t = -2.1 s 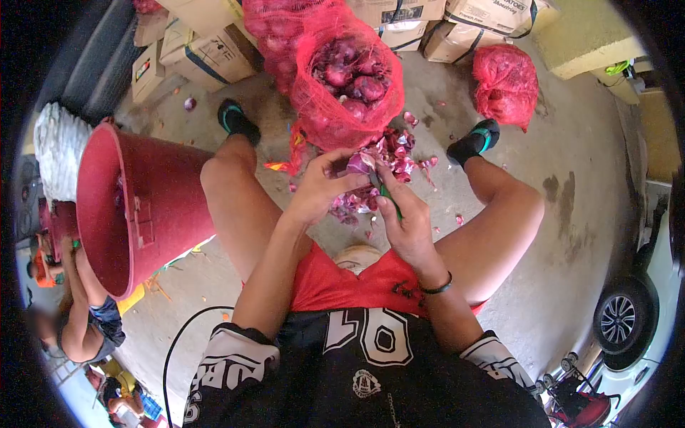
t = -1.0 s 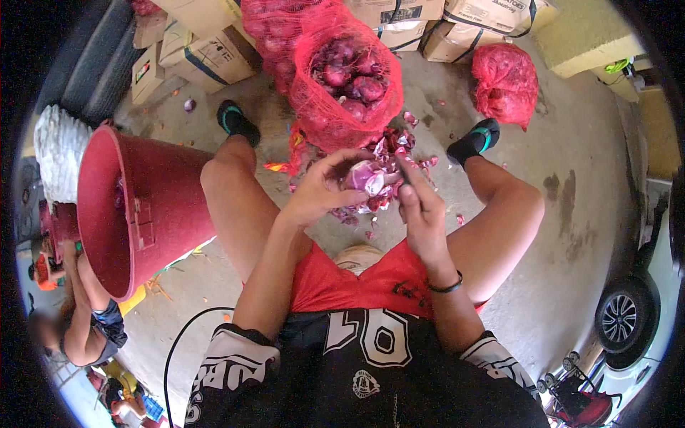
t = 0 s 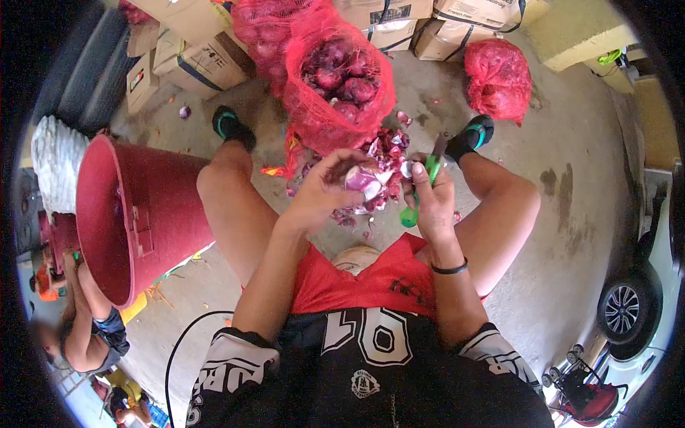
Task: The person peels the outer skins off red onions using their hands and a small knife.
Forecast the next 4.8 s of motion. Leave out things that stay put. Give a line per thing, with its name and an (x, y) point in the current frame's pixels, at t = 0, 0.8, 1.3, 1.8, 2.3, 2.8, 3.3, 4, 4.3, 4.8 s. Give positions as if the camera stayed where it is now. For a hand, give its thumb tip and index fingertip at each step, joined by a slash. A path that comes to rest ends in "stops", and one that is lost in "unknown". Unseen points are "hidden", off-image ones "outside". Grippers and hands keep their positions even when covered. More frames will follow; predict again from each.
small green-handled knife: (427, 174) (412, 184) (428, 174) (419, 175) (420, 179) (369, 185) (395, 182) (399, 180) (402, 183) (443, 179)
red onion: (362, 182) (367, 188) (365, 177) (354, 180) (357, 191) (341, 160) (338, 165) (340, 175) (348, 184) (340, 175)
left hand: (367, 203)/(367, 160) (376, 195)/(376, 169) (360, 197)/(361, 152) (360, 199)/(352, 155) (355, 203)/(356, 165) (345, 181)/(327, 144) (325, 166)/(332, 139) (313, 163)/(339, 149) (341, 187)/(354, 158) (332, 191)/(333, 143)
right hand: (411, 167)/(409, 168) (391, 182)/(390, 183) (408, 166)/(409, 161) (399, 170)/(395, 162) (401, 172)/(393, 168) (367, 200)/(373, 159) (396, 185)/(392, 156) (382, 189)/(383, 166) (379, 185)/(381, 179) (429, 166)/(421, 163)

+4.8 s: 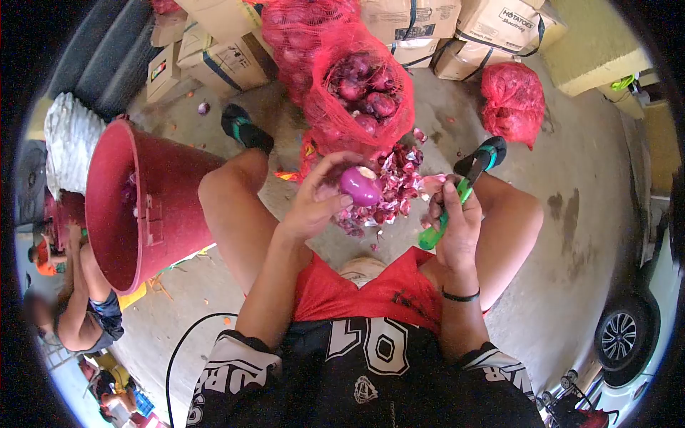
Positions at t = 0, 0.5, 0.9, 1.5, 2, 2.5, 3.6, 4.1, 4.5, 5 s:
small green-handled knife: (457, 198) (434, 191) (418, 194) (400, 201) (403, 184) (388, 194) (403, 224) (425, 206) (391, 204) (409, 195)
red onion: (361, 186) (354, 200) (119, 125) hidden hidden hidden hidden hidden hidden hidden
red onion: hidden hidden hidden hidden (337, 99) (367, 177) (367, 195) (356, 193) (354, 180) (358, 184)
left hand: (353, 200)/(356, 155) (348, 216)/(352, 164) (132, 134)/(149, 101) (367, 127)/(369, 112) (338, 106)/(334, 79) (373, 204)/(360, 154) (358, 187)/(368, 167) (355, 203)/(358, 162) (358, 189)/(347, 158) (364, 198)/(349, 161)
right hand: (445, 184)/(438, 181) (411, 188)/(417, 184) (411, 195)/(416, 185) (398, 207)/(401, 199) (401, 196)/(402, 169) (387, 206)/(396, 171) (404, 207)/(390, 186) (433, 184)/(419, 184) (388, 213)/(396, 180) (404, 204)/(412, 172)

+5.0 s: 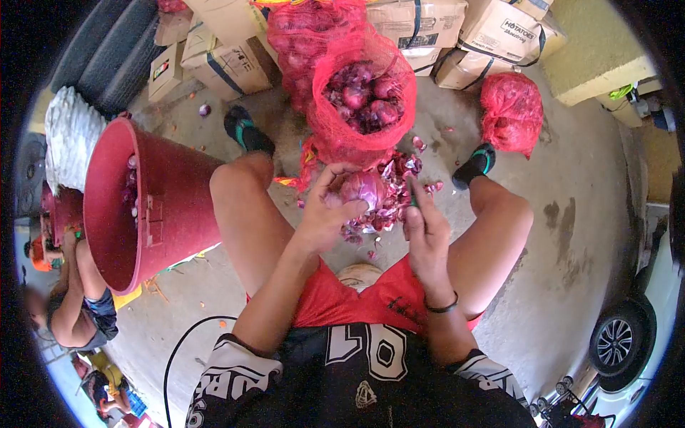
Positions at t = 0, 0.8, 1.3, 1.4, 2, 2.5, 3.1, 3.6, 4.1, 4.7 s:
small green-handled knife: (411, 203) (396, 225) (438, 209) (440, 211) (387, 205) (392, 214) (405, 214) (403, 216) (392, 216) (422, 211)
red onion: (362, 192) (362, 188) (361, 203) (361, 198) (360, 190) (367, 200) (367, 198) (371, 203) (366, 194) (376, 207)
left hand: (367, 205)/(353, 169) (363, 203)/(362, 162) (357, 208)/(365, 175) (360, 205)/(365, 172) (369, 200)/(358, 169) (374, 212)/(366, 179) (368, 212)/(368, 179) (372, 212)/(374, 181) (370, 201)/(368, 177) (378, 226)/(384, 187)
right hand: (406, 212)/(414, 181) (403, 228)/(390, 200) (443, 189)/(439, 169) (447, 191)/(444, 173) (383, 215)/(396, 181) (390, 220)/(397, 187) (401, 225)/(407, 194) (400, 223)/(400, 198) (390, 230)/(392, 196) (402, 216)/(414, 187)

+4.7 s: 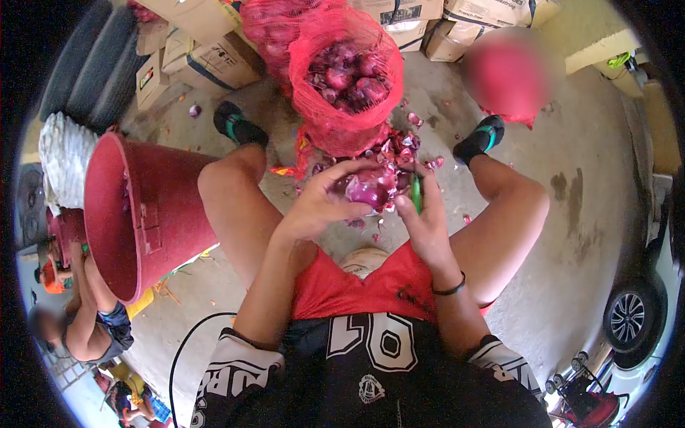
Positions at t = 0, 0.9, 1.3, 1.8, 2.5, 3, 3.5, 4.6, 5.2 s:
small green-handled knife: (415, 190) (447, 178) (463, 185) (372, 202) (391, 193) (421, 202) (378, 201) (434, 180) (395, 195)
red onion: (365, 190) (376, 214) (362, 209) (343, 177) (347, 184) (354, 186) (346, 176) (362, 197) (355, 182)
left hand: (368, 210)/(372, 168) (376, 237)/(385, 188) (356, 234)/(367, 173) (344, 181)/(346, 161) (347, 187)/(349, 162) (352, 200)/(351, 154) (352, 187)/(340, 150) (354, 195)/(366, 177) (341, 174)/(351, 162)
right hand: (394, 197)/(405, 166) (435, 161)/(430, 165) (472, 158)/(466, 163) (369, 213)/(370, 171) (386, 201)/(384, 173) (430, 179)/(430, 153) (375, 210)/(380, 171) (413, 175)/(417, 169) (390, 207)/(398, 167)

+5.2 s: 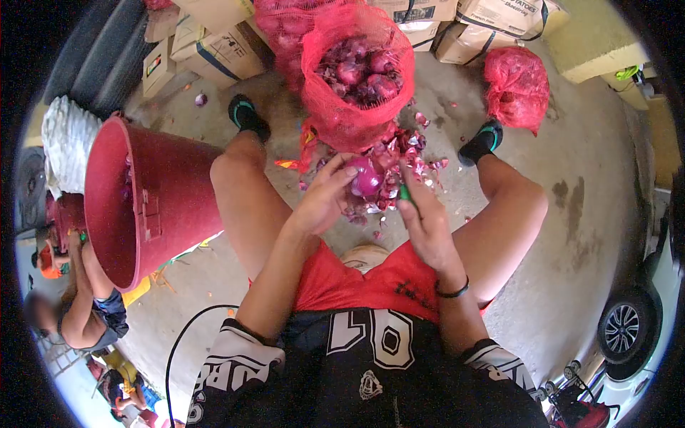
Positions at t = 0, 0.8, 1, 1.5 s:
small green-handled knife: (404, 192) (418, 195) (413, 178) (402, 189)
red onion: (364, 177) (360, 199) (309, 168) (111, 158)
left hand: (350, 169)/(360, 157) (342, 207)/(366, 166) (295, 184)/(307, 133) (188, 81)/(207, 61)
right hand: (397, 204)/(408, 164) (416, 185)/(413, 158) (411, 186)/(412, 154) (395, 194)/(395, 170)

